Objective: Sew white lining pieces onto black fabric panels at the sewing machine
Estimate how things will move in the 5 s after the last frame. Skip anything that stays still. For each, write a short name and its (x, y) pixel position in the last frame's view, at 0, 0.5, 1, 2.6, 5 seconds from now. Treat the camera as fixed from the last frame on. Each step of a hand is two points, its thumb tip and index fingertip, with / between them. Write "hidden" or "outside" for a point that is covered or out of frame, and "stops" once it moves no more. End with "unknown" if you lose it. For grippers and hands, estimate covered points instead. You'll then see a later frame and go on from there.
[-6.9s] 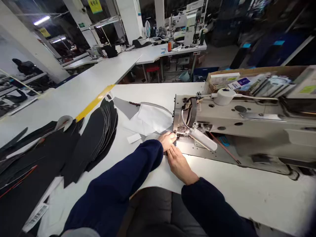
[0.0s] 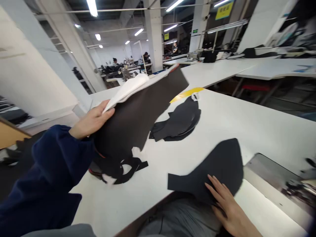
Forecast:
black and grey panel with white lining: (133, 115) (222, 167) (218, 165) (219, 172) (233, 189)
small black curved fabric piece: (217, 171) (241, 198) (241, 198) (247, 210) hidden
left hand: (118, 111)/(118, 105) (213, 180)/(211, 173) (211, 176)/(207, 181) (259, 191)/(266, 181) (285, 206)/(282, 198)
right hand: (216, 203)/(206, 185) (221, 179)/(213, 182) (210, 178)/(206, 182) (231, 203)/(225, 196) unknown

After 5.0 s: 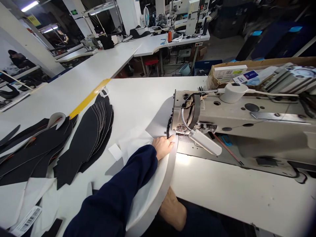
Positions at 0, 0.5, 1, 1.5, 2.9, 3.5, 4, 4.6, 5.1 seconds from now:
black and grey panel with white lining: (151, 158) (149, 157) (153, 152) (153, 139) (156, 129) (153, 123) (153, 119) stops
left hand: (174, 144)/(173, 137) (165, 179)/(169, 165) (169, 167)/(174, 158) (171, 150)/(176, 143) (169, 153)/(175, 146) (172, 148)/(173, 148) unknown

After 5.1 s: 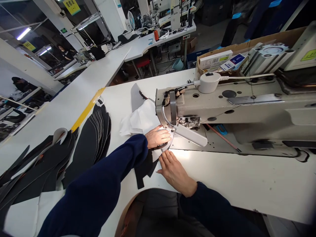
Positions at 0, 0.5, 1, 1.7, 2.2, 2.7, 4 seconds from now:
black and grey panel with white lining: (144, 118) (142, 119) (139, 121) (139, 124) (139, 125) (140, 122) (141, 117)
small black curved fabric piece: (144, 168) (154, 167) (156, 166) (156, 169) (160, 172) (160, 166) (158, 157)
left hand: (166, 141)/(171, 139) (167, 138)/(170, 136) (167, 136)/(169, 133) (166, 144)/(170, 138) (170, 138)/(168, 141) (169, 133)/(167, 137) (168, 129)/(168, 128)
right hand: (157, 170)/(160, 155) (164, 164)/(167, 150) (169, 159)/(169, 148) (169, 159)/(169, 148) (166, 168)/(168, 156) (165, 162)/(166, 151) (165, 152)/(162, 145)

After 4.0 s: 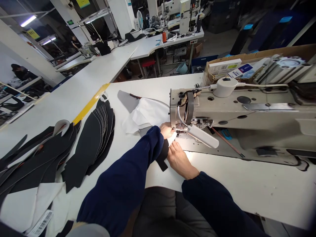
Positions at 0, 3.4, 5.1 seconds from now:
left hand: (173, 130)/(173, 129) outside (24, 162)/(31, 149)

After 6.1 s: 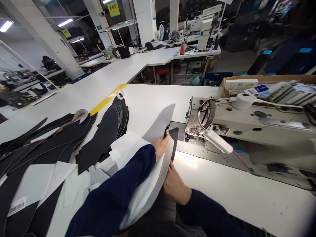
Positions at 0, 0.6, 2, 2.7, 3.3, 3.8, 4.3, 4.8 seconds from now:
black and grey panel with white lining: (148, 158) (154, 156) (161, 152) (161, 152) (163, 143) (166, 140) (166, 140) (168, 134)
small black curved fabric piece: (173, 145) (168, 191) hidden (184, 174) (169, 185) hidden hidden hidden
left hand: (168, 142)/(170, 135) (175, 145)/(178, 141) (184, 142)/(184, 142) (180, 181)/(181, 164) (185, 161)/(185, 150) (179, 171)/(185, 157) (174, 167)/(180, 160) (179, 159)/(183, 152)
right hand: (160, 179)/(160, 181) (163, 183)/(159, 182) (167, 187)/(165, 186) (166, 207)/(160, 204) (167, 194)/(167, 186) (162, 198)/(155, 188) (162, 194)/(155, 185) (161, 184)/(158, 179)

